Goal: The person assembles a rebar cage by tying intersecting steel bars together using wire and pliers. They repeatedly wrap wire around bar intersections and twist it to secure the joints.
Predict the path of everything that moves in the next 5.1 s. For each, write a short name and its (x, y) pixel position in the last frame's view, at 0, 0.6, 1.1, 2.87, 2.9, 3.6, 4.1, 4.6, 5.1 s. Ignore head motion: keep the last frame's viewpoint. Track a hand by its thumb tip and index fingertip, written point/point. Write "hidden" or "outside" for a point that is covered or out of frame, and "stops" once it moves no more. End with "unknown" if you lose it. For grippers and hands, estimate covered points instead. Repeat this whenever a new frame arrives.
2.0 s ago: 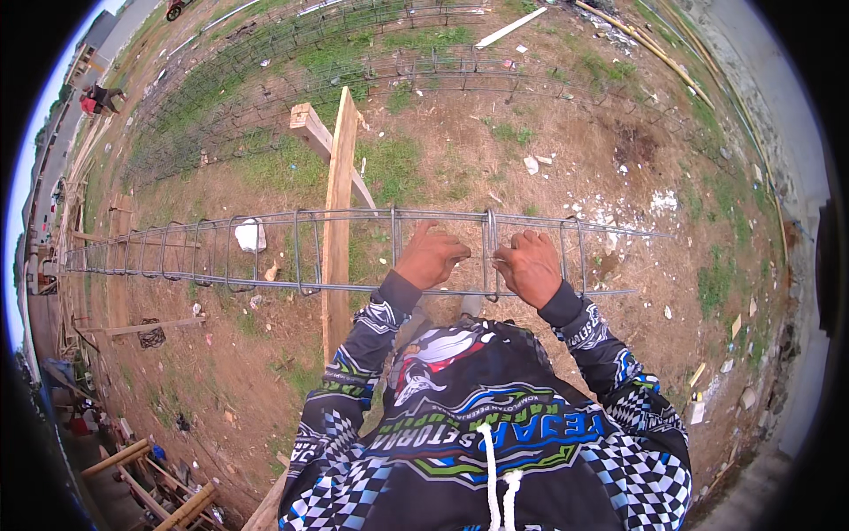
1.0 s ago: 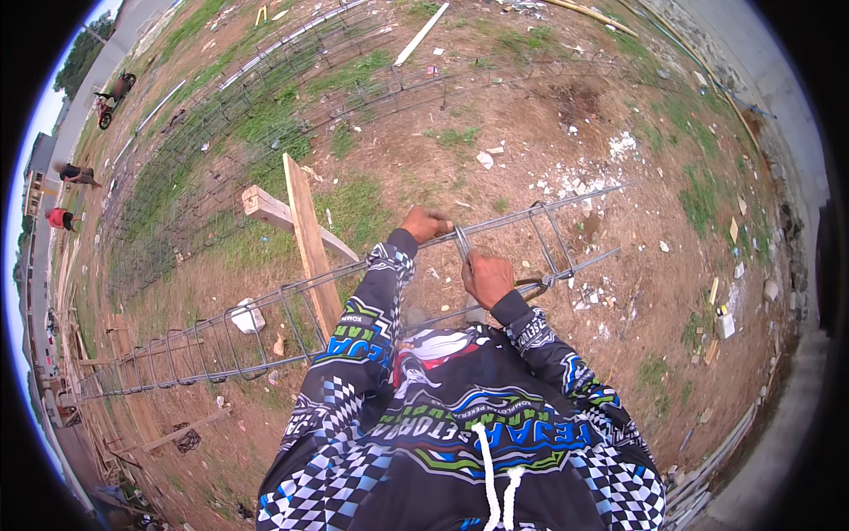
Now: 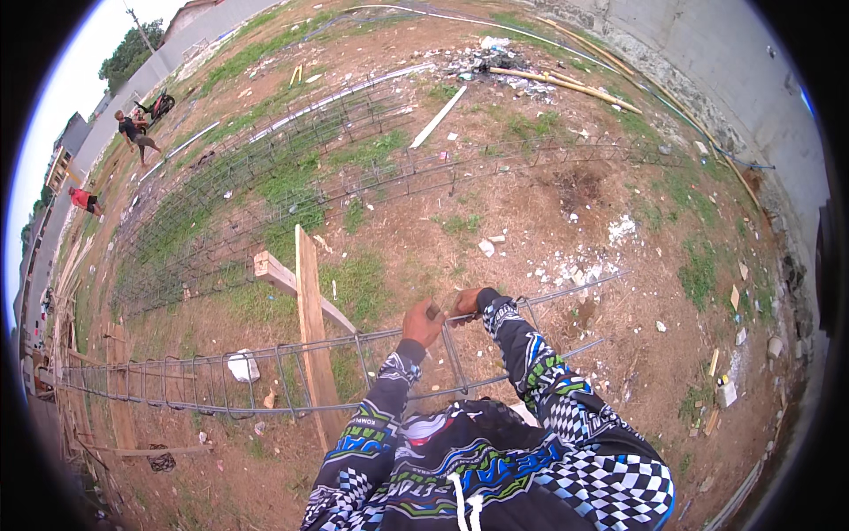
pliers with yellow-green handles: (507, 374) (507, 374) (507, 374) (507, 374) (507, 374) (507, 374) (501, 370) (518, 367) (569, 261)
left hand: (445, 314)/(433, 314) (447, 312)/(436, 314) (451, 312)/(440, 313) (452, 320)/(450, 314) (451, 321)/(449, 314) (448, 318)/(439, 300) (449, 310)/(444, 311) stops
right hand: (451, 318)/(454, 324) (459, 338)/(459, 323) (450, 340)/(449, 338) (450, 318)/(453, 307) (448, 317)/(456, 307) (448, 309)/(456, 300) (524, 379)/(523, 367) (532, 365)/(539, 354) (593, 290)/(558, 249)

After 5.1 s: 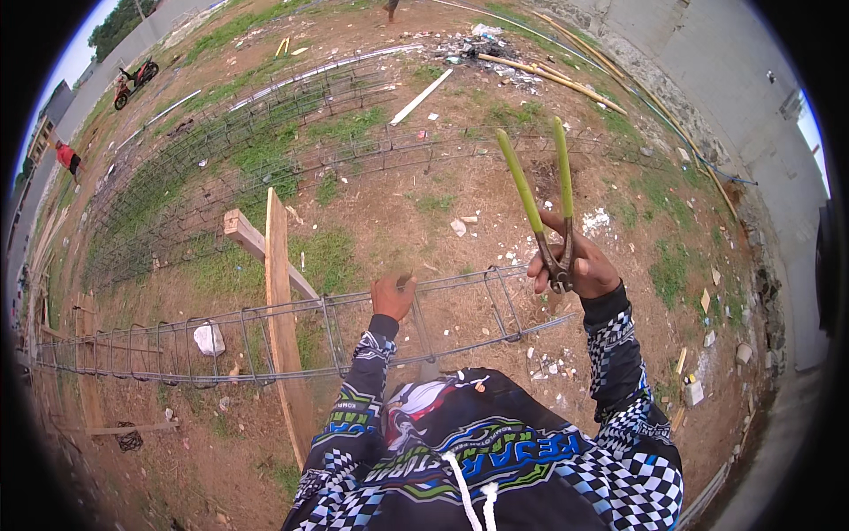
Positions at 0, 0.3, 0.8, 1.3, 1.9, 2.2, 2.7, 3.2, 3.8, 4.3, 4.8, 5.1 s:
pliers with yellow-green handles: (550, 219) (463, 239) (434, 239) (443, 224) (430, 220) (455, 277) (447, 252) (420, 222) (415, 233) (385, 218) (402, 215) (407, 249)
left hand: (413, 280)/(407, 277) (406, 292)/(401, 273) (411, 293)/(399, 266) (425, 231)/(396, 215) (457, 223)/(443, 226) (471, 265)/(453, 275) (467, 254)/(449, 259) (445, 206)/(416, 197) (437, 221)/(422, 233) (409, 198)/(403, 213) (427, 201)/(415, 206) (422, 224)/(415, 241)
right hand: (573, 255)/(536, 215) (455, 239)/(458, 216) (431, 241)/(445, 215) (409, 236)/(416, 236) (390, 262)/(393, 247) (411, 278)/(414, 268) (411, 293)/(412, 275) (388, 253)/(398, 235) (388, 269)/(388, 248) (378, 258)/(390, 247) (381, 256)/(390, 249) (382, 267)/(385, 260)

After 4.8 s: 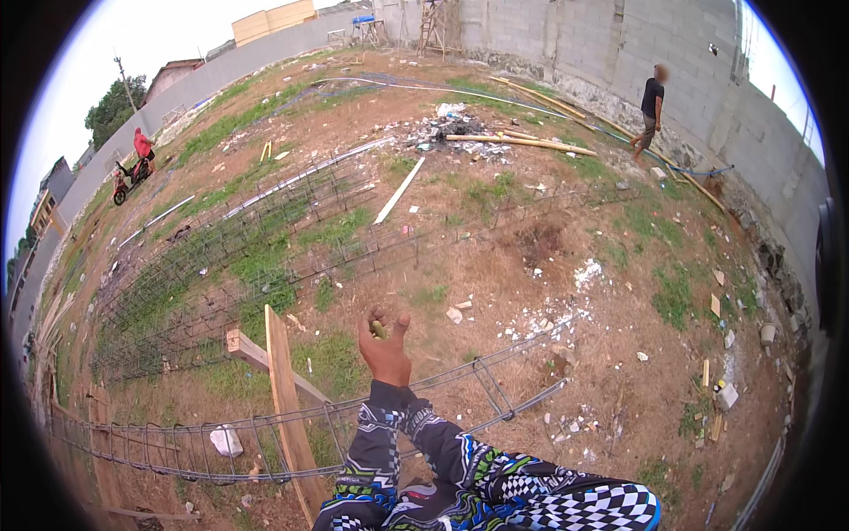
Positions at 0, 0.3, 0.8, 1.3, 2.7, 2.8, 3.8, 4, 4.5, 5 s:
pliers with yellow-green handles: (381, 327) (390, 356) (393, 353) (402, 358) (449, 375) (426, 380) (398, 419) stops
left hand: (401, 312)/(392, 317) (398, 334)/(396, 348) (408, 339)/(400, 344) (319, 307)/(340, 331) (355, 362)/(344, 357) (345, 380)/(329, 370) (319, 521)/(321, 524) outside outside outside
right hand: (372, 362)/(381, 355) (374, 373)/(377, 366) (374, 372)/(384, 344) (392, 355)/(384, 335) (451, 389)/(462, 383) (436, 388)/(444, 382) (381, 451)/(384, 447) (371, 491)/(372, 486) (364, 517)/(366, 511) outside

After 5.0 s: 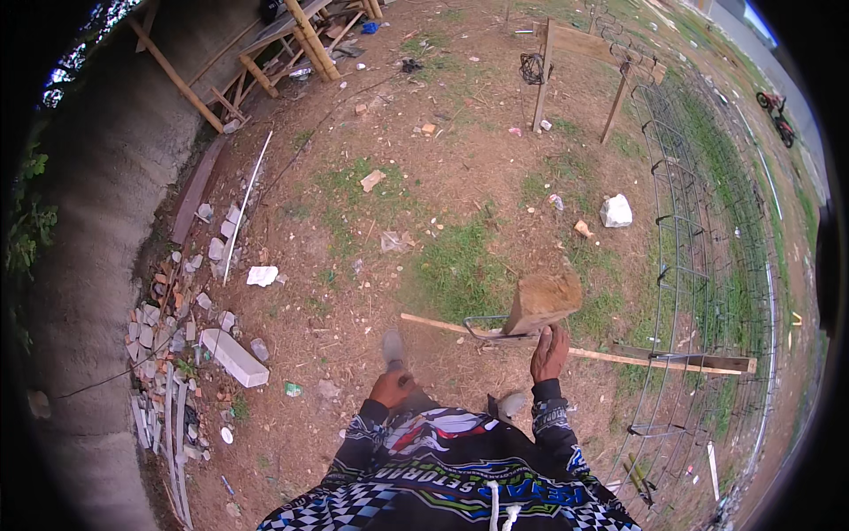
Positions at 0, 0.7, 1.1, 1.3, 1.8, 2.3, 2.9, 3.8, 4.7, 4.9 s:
left hand: (416, 382)/(409, 378) (339, 231)/(339, 231) (401, 189)/(397, 193) (398, 176)/(394, 179) (460, 113)/(459, 117) (505, 75)/(504, 80) (462, 92)/(460, 96) (535, 103)/(531, 106) (494, 80)/(490, 85) (499, 83)/(495, 87)
right hand: (545, 336)/(552, 328) (547, 351)/(566, 356) (526, 388)/(532, 400) (491, 404)/(491, 413) (424, 253)/(419, 261) (495, 196)/(497, 202) (526, 73)/(528, 77) (473, 139)/(469, 146) (516, 90)/(518, 93) (518, 111)/(518, 116)

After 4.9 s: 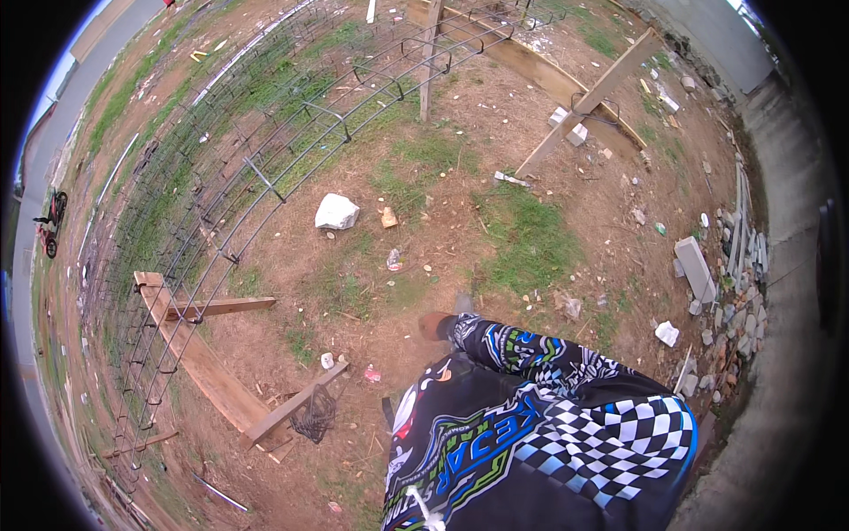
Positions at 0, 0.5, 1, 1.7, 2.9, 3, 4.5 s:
left hand: (382, 421)/(388, 421) (410, 276)/(414, 283) (448, 209)/(448, 222) (456, 210)/(461, 221) (491, 59)/(492, 69) (485, 46)/(490, 58) (446, 21)/(450, 24)
right hand: (423, 334)/(422, 333) (498, 256)/(499, 257) (518, 222)/(516, 229) (492, 200)/(492, 199) (509, 115)/(499, 139) (500, 97)/(476, 108) (492, 54)/(501, 70)

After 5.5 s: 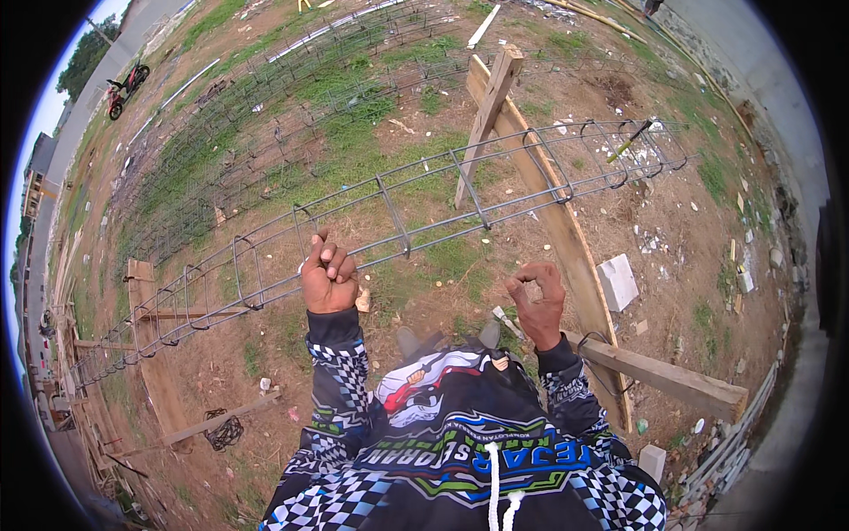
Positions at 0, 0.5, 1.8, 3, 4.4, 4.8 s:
short piece of tie wire: (515, 269) (508, 308) (457, 237) (432, 274) (394, 263) (396, 260)
left hand: (309, 238)/(321, 231) (261, 243)/(271, 238) (431, 208)/(438, 208) (403, 259)/(389, 243) (387, 243)/(384, 240) (388, 244)/(386, 235)
right hand: (500, 290)/(509, 292) (504, 333)/(515, 330) (450, 262)/(457, 248) (458, 291)/(466, 296) (401, 277)/(398, 279) (405, 275)/(400, 277)

